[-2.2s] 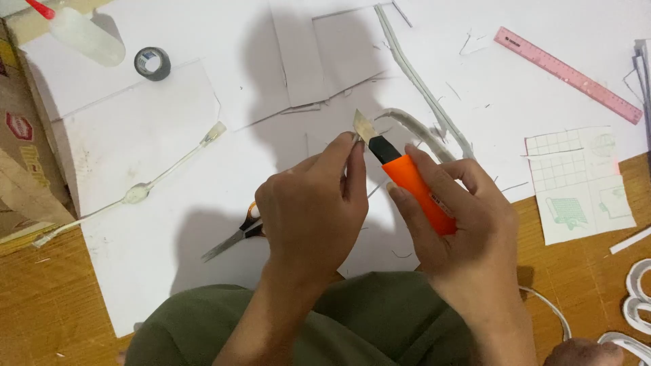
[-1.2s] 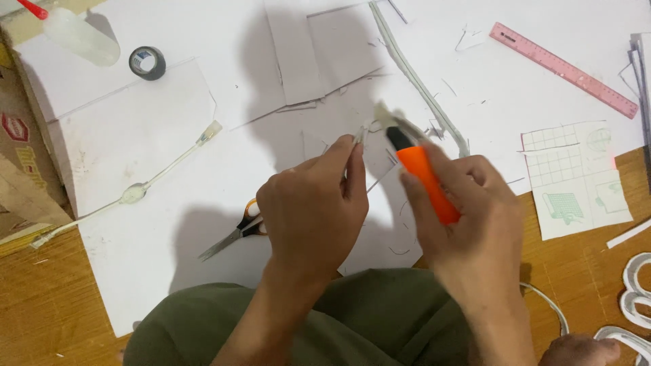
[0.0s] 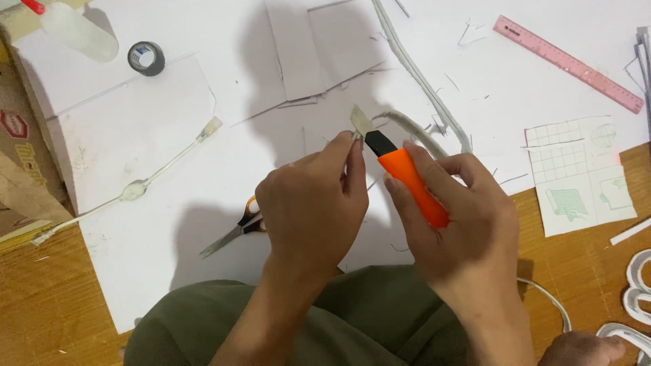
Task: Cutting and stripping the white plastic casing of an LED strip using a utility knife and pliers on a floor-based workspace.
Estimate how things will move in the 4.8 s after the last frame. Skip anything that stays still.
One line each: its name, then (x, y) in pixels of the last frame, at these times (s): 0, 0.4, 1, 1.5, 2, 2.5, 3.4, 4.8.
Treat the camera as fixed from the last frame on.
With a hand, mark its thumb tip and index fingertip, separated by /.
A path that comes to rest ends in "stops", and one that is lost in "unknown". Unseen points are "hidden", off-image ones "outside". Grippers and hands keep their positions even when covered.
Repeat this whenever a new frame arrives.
orange utility knife: (400, 167) (404, 167) (416, 161) (401, 165) (401, 168) (407, 167) (409, 170) (446, 148)
white LED strip with black-taped end: (461, 136) (460, 135) (453, 137) (460, 139) (458, 140) (461, 141) (461, 141) (421, 123)
left hand: (349, 144)/(347, 161) (345, 144)/(345, 142) (349, 144)/(351, 148) (348, 144)/(350, 151) (350, 145)/(346, 157) (351, 146)/(347, 166) (356, 150)/(355, 163) (376, 150)/(354, 180)
right hand: (395, 185)/(409, 149) (399, 184)/(406, 149) (411, 176)/(420, 147) (394, 184)/(403, 153) (393, 183)/(402, 154) (403, 187)/(412, 153) (405, 187)/(413, 158) (472, 153)/(436, 136)

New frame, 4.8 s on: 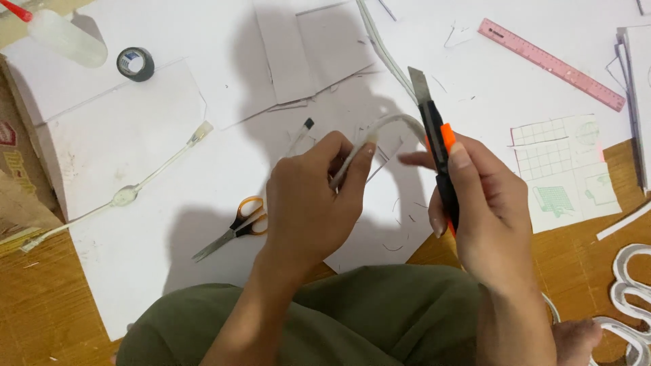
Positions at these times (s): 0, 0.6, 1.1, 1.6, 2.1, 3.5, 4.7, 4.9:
orange utility knife: (436, 146) (416, 162) (425, 162) (417, 166) (414, 166) (405, 175) hidden hidden
white LED strip with black-taped end: (412, 122) (482, 149) (456, 138) (444, 138) (453, 140) (451, 147) (397, 101) (396, 139)
left hand: (369, 149)/(347, 179) (362, 155)/(362, 135) (358, 159)/(362, 141) (354, 157)/(358, 130) (359, 158)/(365, 138) (366, 167)/(371, 158) (421, 229)/(431, 214) (408, 241)/(417, 224)
right hand: (461, 151)/(427, 135) (446, 167)/(412, 191) (452, 162)/(424, 176) (445, 165)/(421, 202) (441, 163)/(418, 203) (432, 168)/(411, 205) (291, 164)/(306, 150) (237, 145)/(252, 163)

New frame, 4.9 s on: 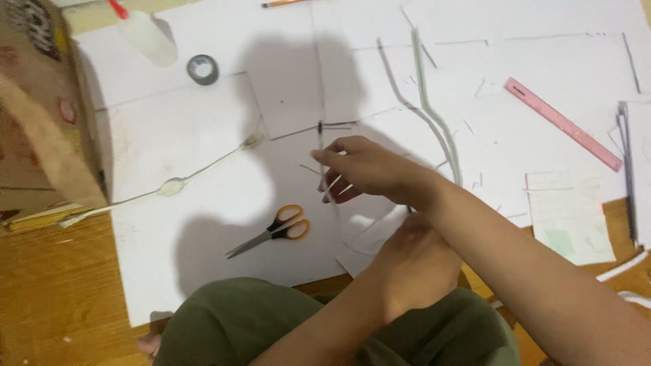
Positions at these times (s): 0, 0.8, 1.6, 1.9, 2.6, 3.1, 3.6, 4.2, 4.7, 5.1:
white LED strip with black-taped end: (454, 168) (527, 173) (530, 173) (533, 167) (541, 169) (537, 168) (532, 163) (531, 147) (518, 147) (504, 159)
short white power cord with clear connector: (172, 187) (194, 178) (218, 145) (190, 155) (178, 151) (180, 155) (176, 147) (242, 154) stops
left hand: (451, 259)/(459, 246) (269, 141)/(260, 141) (324, 144)/(325, 121) (299, 169)/(293, 148) (280, 165)/(277, 158) (288, 168)/(280, 165) (285, 163)/(276, 159) (284, 170)/(280, 159) (290, 171)/(286, 157) (288, 170)/(284, 155)
right hand: (318, 154)/(320, 173) (378, 204)/(371, 195) (410, 200)/(400, 189) (424, 200)/(397, 204) (411, 204)/(423, 225) (410, 202)/(420, 221) (409, 181)/(414, 199) (378, 155)/(390, 167) (358, 162)/(367, 174) (364, 180)/(368, 189)

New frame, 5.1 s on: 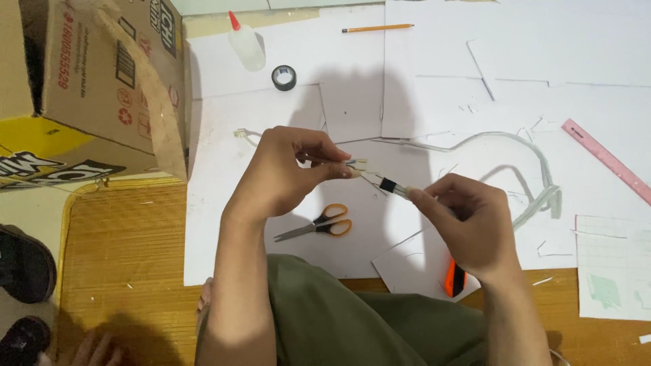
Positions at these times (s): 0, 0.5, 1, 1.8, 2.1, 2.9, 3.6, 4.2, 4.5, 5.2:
white LED strip with black-taped end: (549, 194) (560, 187) (564, 181) (549, 186) (554, 186) (544, 179) (536, 187) (537, 209) (528, 215) (550, 197)
short white power cord with clear connector: (307, 158) (254, 138) (299, 154) (301, 154) (297, 153) (301, 159) (244, 151) (304, 162) stops
left hand: (350, 176)/(348, 163) (344, 179)/(347, 168) (345, 177)/(344, 163) (349, 175)/(346, 161) (343, 172)/(340, 162) (346, 179)/(348, 167) (319, 173)/(314, 131) (419, 162)/(414, 169) (384, 117)/(387, 124) (419, 133)/(431, 148)
right hand: (414, 196)/(415, 205) (411, 187)/(418, 198) (411, 178)/(420, 189) (409, 182)/(413, 180) (429, 177)/(433, 202) (419, 180)/(435, 217) (424, 204)/(413, 200) (418, 193)/(406, 193) (414, 205)/(416, 178) (437, 197)/(442, 187)

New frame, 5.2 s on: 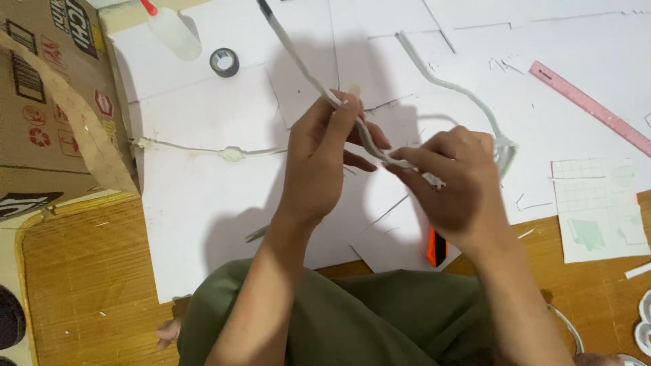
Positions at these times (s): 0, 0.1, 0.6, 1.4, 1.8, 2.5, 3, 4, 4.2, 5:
orange utility knife: (436, 242) (436, 242) (436, 242) (436, 242) (436, 242) (549, 224) (550, 149) (527, 142) (445, 193) (424, 177)
white LED strip with black-taped end: (505, 153) (514, 147) (494, 154) (519, 132) (508, 118) (504, 108) (516, 112) (482, 116) (475, 118) (455, 112)
left hand: (347, 104)/(366, 119) (357, 110)/(373, 129) (384, 144)/(391, 148) (386, 141)/(397, 158) (363, 122)/(385, 120) (370, 128)/(389, 109) (381, 146)/(388, 152) (373, 160)/(372, 154) (376, 163)/(373, 152) (368, 166)/(363, 172)
right hand: (391, 168)/(393, 157) (399, 172)/(402, 159) (398, 198)/(396, 182) (435, 178)/(439, 157) (449, 198)/(501, 174) (522, 220)/(524, 219) (513, 164)/(519, 149) (549, 161)/(497, 151) (452, 192)/(411, 188) (419, 200)/(415, 206)

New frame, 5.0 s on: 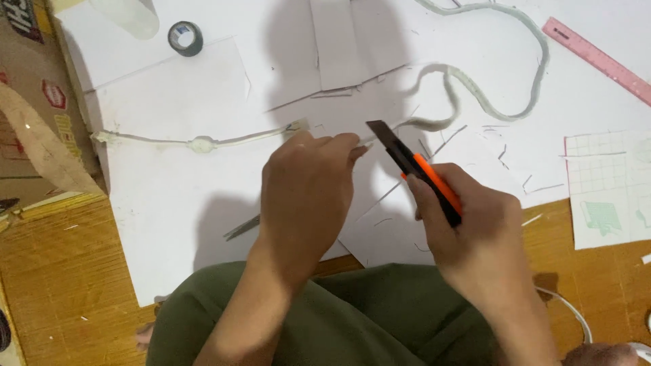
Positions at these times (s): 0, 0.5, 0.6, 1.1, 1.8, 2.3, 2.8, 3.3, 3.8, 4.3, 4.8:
orange utility knife: (417, 171) (474, 150) (444, 156) (428, 154) (550, 158) (551, 166) (579, 165) (566, 165) (562, 165) (565, 165) (560, 165)
white LED strip with black-taped end: (461, 79) (459, 73) (463, 72) (463, 67) (498, 102) (511, 98) (530, 97) (523, 96) stops
left hand: (356, 150)/(350, 157) (335, 148)/(337, 152) (347, 152)/(349, 147) (339, 153)/(340, 157) (386, 197)/(373, 204) (383, 179)/(368, 197) (410, 226)/(437, 258) (392, 229)/(405, 265) (389, 231)/(384, 271) (386, 226)/(375, 251) (379, 218)/(369, 242)
right hand: (416, 187)/(412, 193) (469, 163)/(467, 167) (436, 172)/(426, 189) (423, 175)/(421, 170) (501, 151)/(518, 174) (530, 152)/(513, 141) (535, 155)/(512, 136) (523, 160)/(505, 143) (525, 160)/(512, 146) (526, 161)/(513, 149) (520, 162)/(513, 155)

